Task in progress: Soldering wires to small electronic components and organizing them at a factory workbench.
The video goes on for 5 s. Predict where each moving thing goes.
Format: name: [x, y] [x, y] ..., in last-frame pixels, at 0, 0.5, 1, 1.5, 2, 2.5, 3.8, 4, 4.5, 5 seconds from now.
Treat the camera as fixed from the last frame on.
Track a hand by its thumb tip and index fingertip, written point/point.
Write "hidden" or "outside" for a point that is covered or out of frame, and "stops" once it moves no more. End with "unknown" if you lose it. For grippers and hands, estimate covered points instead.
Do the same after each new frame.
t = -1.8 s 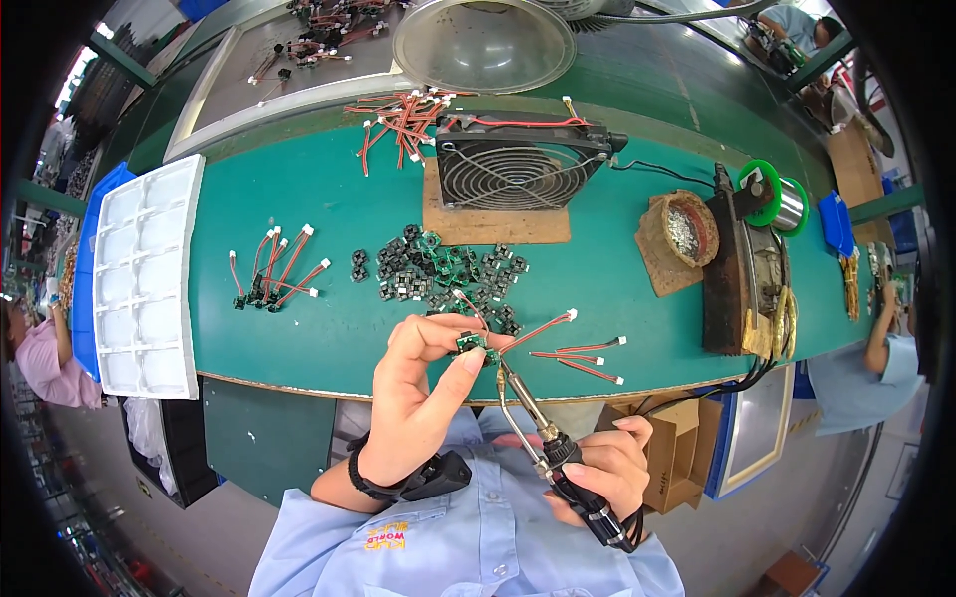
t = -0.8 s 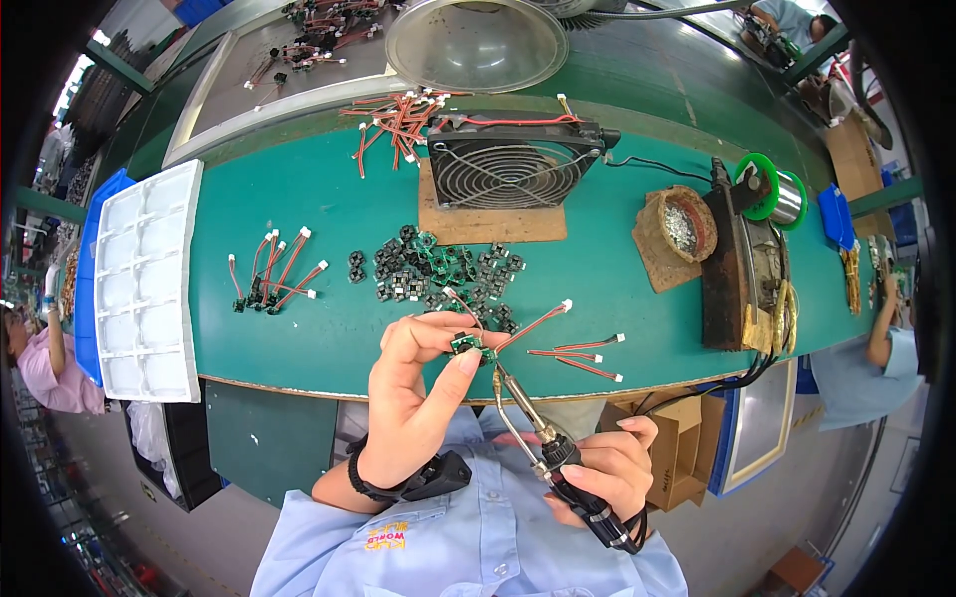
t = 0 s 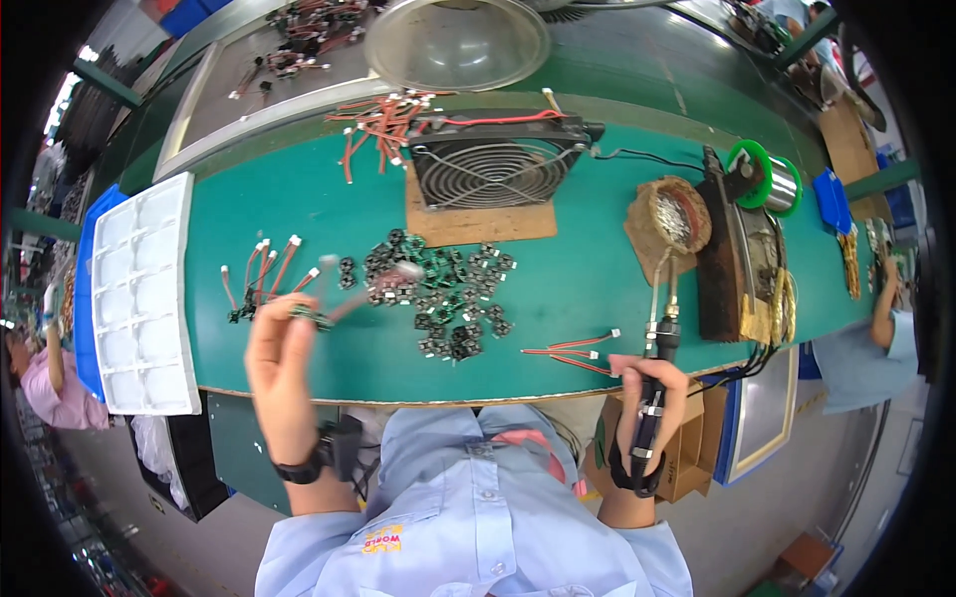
black soldering iron with solder feed tube: [662, 355] [601, 345] [608, 341] [623, 349] [564, 380] [555, 390] [639, 355] [620, 358] [621, 358] [606, 359]
small green circuit board with two red leads: [311, 316] [244, 245] stops
red and black lead with white plug: [581, 364] [558, 358] [559, 363] [559, 378] [521, 436] [525, 437] [588, 398] [574, 402] [573, 406] [566, 422]
left hand: [308, 322]/[308, 308] [271, 452]/[271, 416] outside [298, 573]/[312, 581] [486, 434]/[503, 420] [497, 437]/[499, 425] [454, 380]/[451, 375] [435, 353]/[411, 345] [421, 391]/[416, 373] [406, 394]/[407, 369]
right hand: [623, 368]/[643, 357] [579, 380]/[579, 366] [582, 378]/[585, 356] [567, 391]/[586, 378] [525, 440]/[545, 411] [536, 447]/[544, 423] [578, 411]/[624, 400] [572, 409]/[615, 397] [568, 413]/[611, 397] [554, 428]/[602, 402]

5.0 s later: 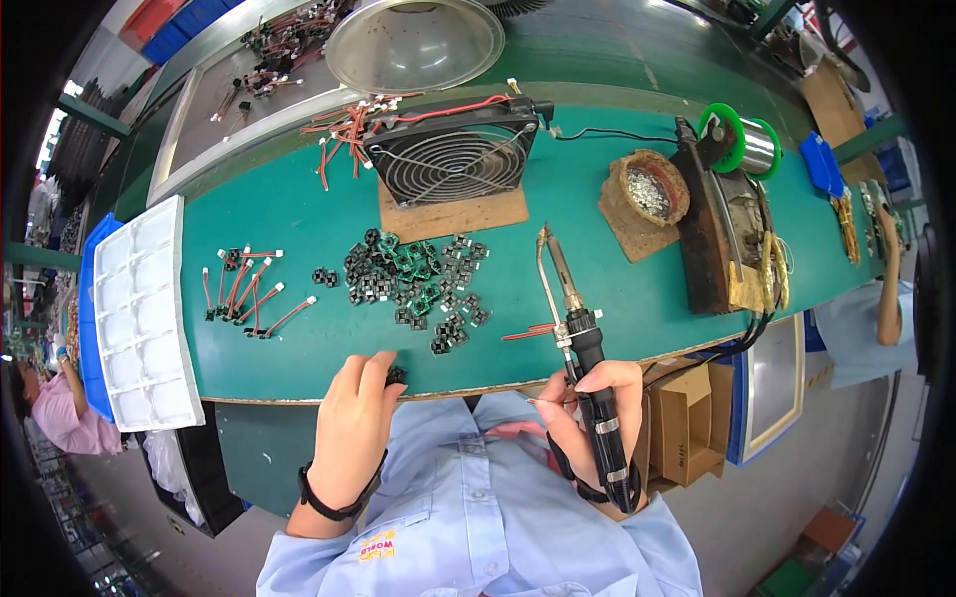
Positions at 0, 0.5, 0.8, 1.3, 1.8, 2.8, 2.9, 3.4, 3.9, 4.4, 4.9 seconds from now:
black soldering iron with solder feed tube: [584, 337] [570, 339] [552, 337] [519, 346] [518, 345] [518, 339] [516, 340] [515, 340] [551, 319] [572, 421] [560, 426]
small green circuit board with black sockets: [394, 378] [426, 385] [470, 408] [460, 415] [463, 415] [470, 420] [471, 422] [476, 423] [475, 418] [450, 358] [442, 349]
red and black lead with white plug: [535, 400] [521, 412] [497, 417] [481, 424] [485, 422] [502, 417] [503, 417] [508, 416] [504, 408] [499, 328] [485, 319]
left hand: [394, 388]/[391, 363] [423, 393]/[427, 367] [453, 392]/[473, 376] [437, 398]/[471, 385] [440, 399]/[473, 385] [453, 407]/[474, 394] [456, 411]/[472, 397] [462, 422]/[471, 400] [468, 412]/[461, 398] [450, 355]/[430, 348] [447, 348]/[428, 342]
right hand: [537, 412]/[583, 381] [522, 417]/[570, 386] [502, 420]/[551, 394] [475, 426]/[505, 407] [479, 424]/[506, 402] [482, 422]/[520, 398] [484, 423]/[521, 397] [499, 425]/[519, 396] [515, 402]/[534, 367] [546, 476]/[581, 426] unknown

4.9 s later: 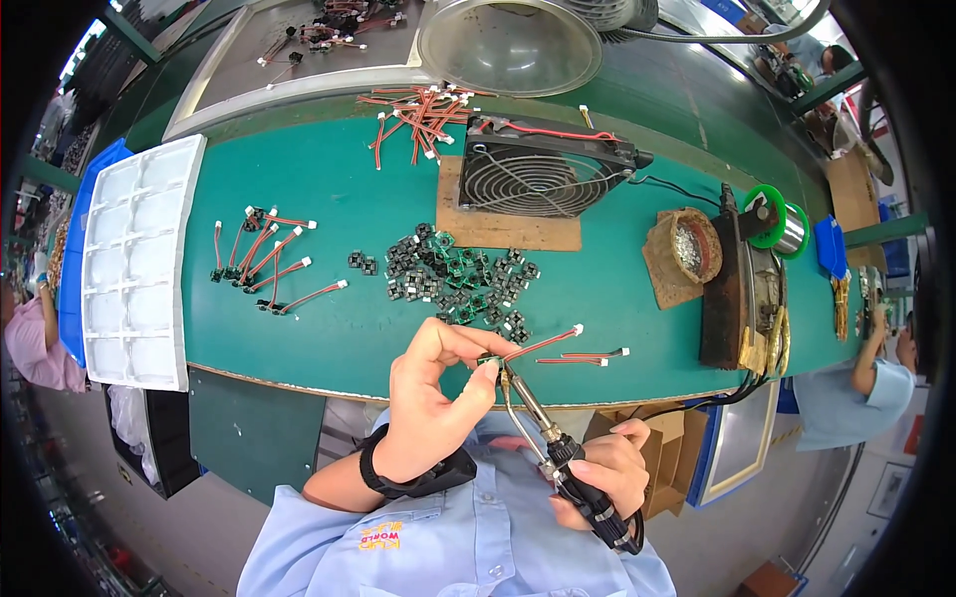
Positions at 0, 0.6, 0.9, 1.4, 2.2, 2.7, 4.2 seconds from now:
black soldering iron with solder feed tube: [584, 452] [567, 455] [565, 456] [560, 463] [686, 351] [568, 460] [638, 437]
red and black lead with white plug: [541, 343] [544, 344] [543, 345] [541, 342] [547, 365] [541, 348] [543, 357]

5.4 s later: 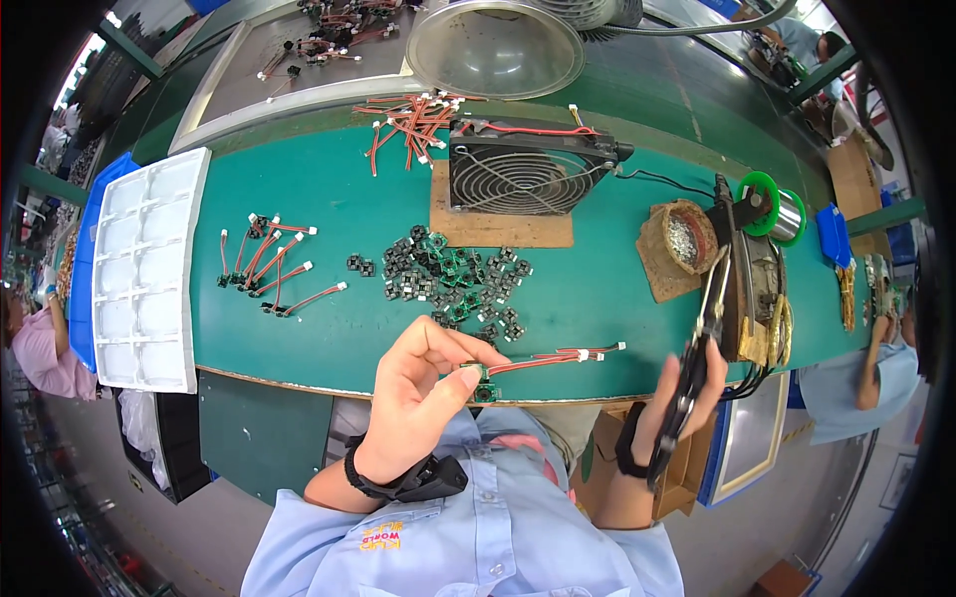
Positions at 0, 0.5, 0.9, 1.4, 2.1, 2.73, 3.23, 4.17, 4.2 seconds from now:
black soldering iron with solder feed tube: [695, 361] [597, 346] [564, 341] [678, 344] [590, 341] [587, 349] [577, 368] [611, 348] [609, 348]
small green circuit board with black sockets: [481, 382] [433, 359] [425, 361] [437, 377] [496, 401] [496, 383] [500, 388] [506, 398] [507, 397]
red and black lead with white plug: [538, 361] [479, 327] [471, 323] [491, 346] [533, 400] [533, 385] [534, 388] stops
red and black lead with white plug: [566, 357] [566, 357] [594, 357] [631, 357] [568, 418] [557, 426] [545, 416] [582, 420] [579, 421]
left hand: [475, 370]/[459, 364] [427, 354]/[412, 347] [416, 367]/[401, 351] [437, 387]/[424, 366] [493, 405]/[489, 378] [489, 390]/[493, 360] [495, 428]/[514, 413] [495, 396]/[498, 359] [497, 394]/[503, 358]
right hand: [665, 358]/[695, 339] [575, 378]/[574, 365] [554, 379]/[550, 362] [618, 363]/[669, 353] [541, 420]/[588, 385] [528, 426]/[578, 397] [532, 423]/[562, 427] [548, 420]/[603, 395] [545, 420]/[599, 397]

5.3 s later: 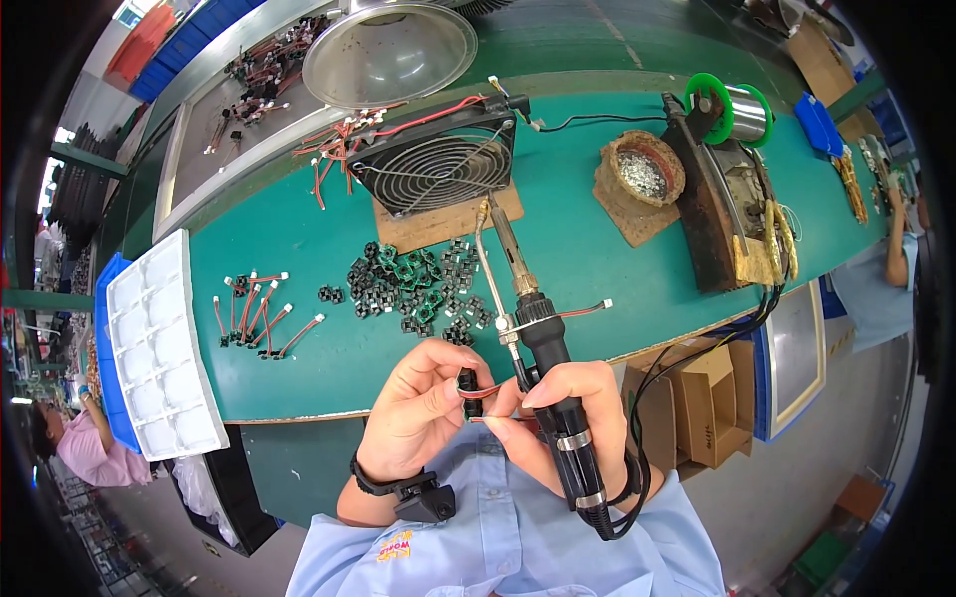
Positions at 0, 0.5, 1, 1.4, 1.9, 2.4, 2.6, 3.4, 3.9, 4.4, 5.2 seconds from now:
black soldering iron with solder feed tube: [541, 325] [541, 324] [538, 323] [536, 323] [533, 323] [541, 322] [543, 319] [617, 351] [548, 422] [548, 423] [544, 434]
small green circuit board with black sockets: [469, 393] [472, 390] [473, 391] [473, 391] [477, 397] [478, 397] [477, 392] [422, 350] [432, 340] [434, 342] [438, 345]
red and black lead with white plug: [490, 390] [493, 387] [492, 388] [492, 389] [498, 394] [506, 388] [505, 384] [434, 329] [419, 304] [425, 308] [435, 314]
red and black lead with white plug: [505, 418] [508, 416] [508, 413] [509, 413] [513, 414] [521, 411] [522, 407] [481, 329] [481, 314] stops
right hand: [495, 420]/[535, 389] [496, 419]/[536, 386] [492, 418]/[535, 385] [493, 426]/[525, 382] [500, 422]/[535, 385] [515, 417]/[536, 381] [514, 414]/[535, 378] [586, 435]/[644, 355] [545, 464]/[549, 424] [544, 463]/[549, 427] [541, 462]/[541, 438]

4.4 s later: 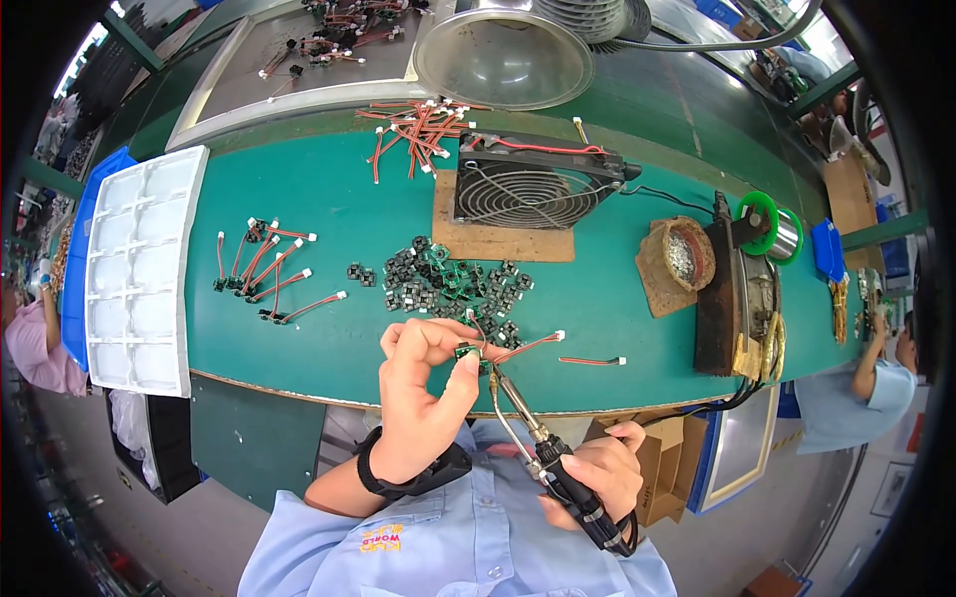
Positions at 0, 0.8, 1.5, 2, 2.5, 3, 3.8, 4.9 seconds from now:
black soldering iron with solder feed tube: [554, 455] [547, 464] [547, 468] [547, 468] [666, 364] [604, 454] [555, 474] [626, 447]
small green circuit board with black sockets: [473, 358] [476, 362] [476, 365] [476, 365] [468, 389] [467, 366] stops
red and black lead with white plug: [474, 321] [481, 330] [483, 335] [482, 333] [500, 370] [485, 341] stops
red and black lead with white plug: [528, 344] [529, 344] [530, 345] [531, 345] [549, 401] [536, 353] stops
right hand: [538, 490]/[561, 459] [533, 489]/[549, 468] [526, 498]/[552, 474] [529, 500]/[556, 474] [652, 368]/[682, 345] [587, 493]/[629, 458] [531, 514]/[552, 489] [589, 478]/[629, 452]

